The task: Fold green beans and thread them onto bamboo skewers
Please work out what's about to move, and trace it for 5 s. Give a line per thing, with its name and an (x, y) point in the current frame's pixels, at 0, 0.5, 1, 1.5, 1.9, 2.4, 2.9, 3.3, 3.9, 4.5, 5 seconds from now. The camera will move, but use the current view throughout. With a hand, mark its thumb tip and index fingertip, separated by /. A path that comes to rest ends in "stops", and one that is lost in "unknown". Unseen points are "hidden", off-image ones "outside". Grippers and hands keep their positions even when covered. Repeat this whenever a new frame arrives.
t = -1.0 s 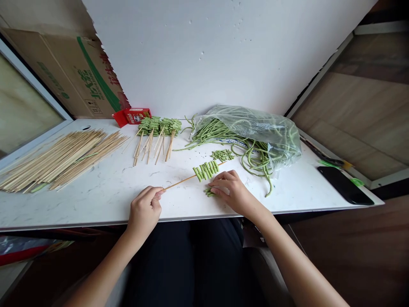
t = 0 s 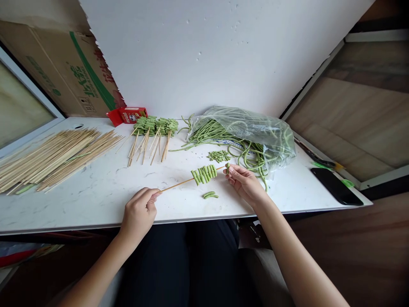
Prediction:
short green bean piece: (227, 169) (226, 171) (226, 171) (227, 170) (227, 171) (225, 170) (225, 170) (224, 171) (218, 175) (215, 168) (215, 167)
short green bean piece: (208, 194) (208, 194) (208, 194) (208, 194) (208, 194) (208, 194) (208, 194) (208, 194) (208, 194) (208, 194) (214, 187)
right hand: (230, 169)/(227, 169) (229, 171)/(226, 171) (228, 171)/(227, 173) (228, 171)/(227, 171) (227, 172)/(225, 172) (228, 169)/(225, 171) (225, 170)/(224, 175) (225, 171)/(225, 175) (219, 175)/(221, 181) (212, 192)/(209, 187) (214, 186)/(210, 183)

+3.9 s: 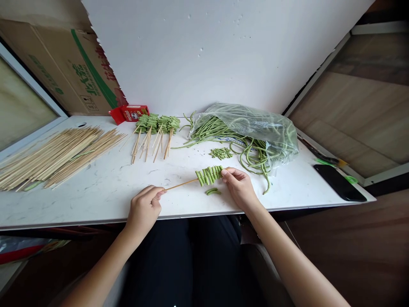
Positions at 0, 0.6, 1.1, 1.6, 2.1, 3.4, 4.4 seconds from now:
short green bean piece: (221, 171) (218, 164) (218, 164) (218, 164) hidden hidden hidden
short green bean piece: (212, 190) (212, 190) (217, 183) (216, 180) (230, 166) (229, 167) (227, 167)
right hand: (222, 172)/(224, 178) (215, 189)/(212, 184) (217, 182)/(213, 179) (219, 178)/(218, 180) (233, 165)/(228, 168) (231, 166)/(229, 172) (228, 170)/(226, 170)

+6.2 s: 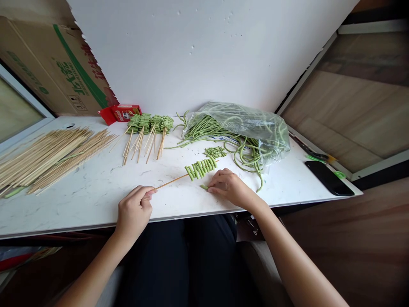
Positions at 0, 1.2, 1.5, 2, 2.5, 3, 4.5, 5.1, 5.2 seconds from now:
short green bean piece: (206, 188) (222, 165) (222, 166) (221, 166) (221, 166) (221, 165) (221, 169) (221, 172) (220, 172)
right hand: (207, 190)/(208, 190) (225, 165)/(221, 170) (224, 166)/(219, 169) (224, 166)/(220, 169) (224, 166)/(220, 169) (223, 167)/(221, 170) (221, 171)/(221, 172) (221, 175)/(221, 175) (221, 176)/(221, 176)

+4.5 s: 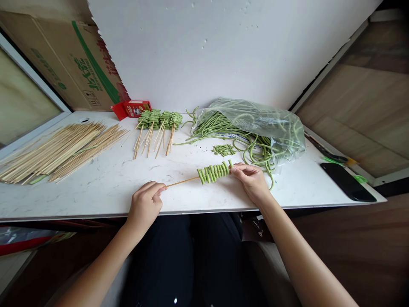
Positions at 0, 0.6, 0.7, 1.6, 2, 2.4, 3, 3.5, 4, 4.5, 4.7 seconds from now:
bamboo skewer threaded with green beans: (199, 177) (199, 179) (199, 179) (200, 179) (196, 168) (150, 129) (139, 122) stops
short green bean piece: (231, 167) (231, 170) (230, 170) (229, 169) (225, 156) hidden hidden hidden hidden hidden hidden
left hand: (153, 192)/(167, 191) (154, 193)/(167, 192) (154, 193)/(167, 192) (153, 190)/(166, 191) (159, 184)/(165, 185) (126, 159)/(130, 156) (125, 131)/(127, 131) (124, 132)/(125, 129) (128, 132)/(130, 131) (130, 137)/(131, 138) (133, 136)/(130, 134)
right hand: (231, 169)/(231, 170) (232, 173)/(231, 173) (231, 174)/(231, 174) (232, 170)/(231, 174) (239, 159)/(229, 157) (235, 162)/(229, 162) (231, 164)/(225, 165) (229, 165)/(224, 166) (226, 166)/(222, 168) stops

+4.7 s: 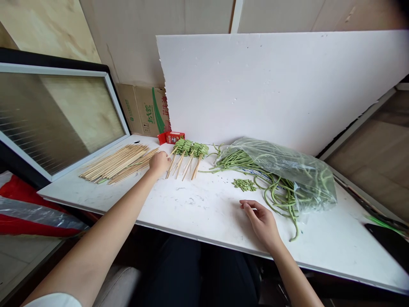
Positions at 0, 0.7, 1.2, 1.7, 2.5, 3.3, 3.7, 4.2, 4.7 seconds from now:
left hand: (169, 160)/(167, 158) (186, 164)/(181, 162) (179, 164)/(177, 158) (178, 167)/(176, 160) (179, 167)/(176, 159) (181, 166)/(178, 160) (181, 162)/(176, 159) stops

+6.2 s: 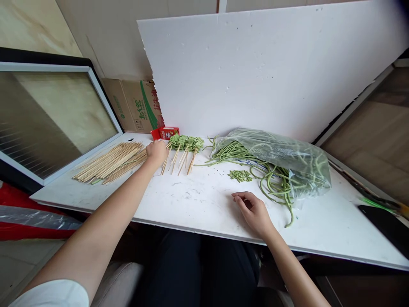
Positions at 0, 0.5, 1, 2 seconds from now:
left hand: (169, 149)/(163, 148) (169, 153)/(166, 152) (154, 151)/(151, 155) (115, 177)/(117, 179)

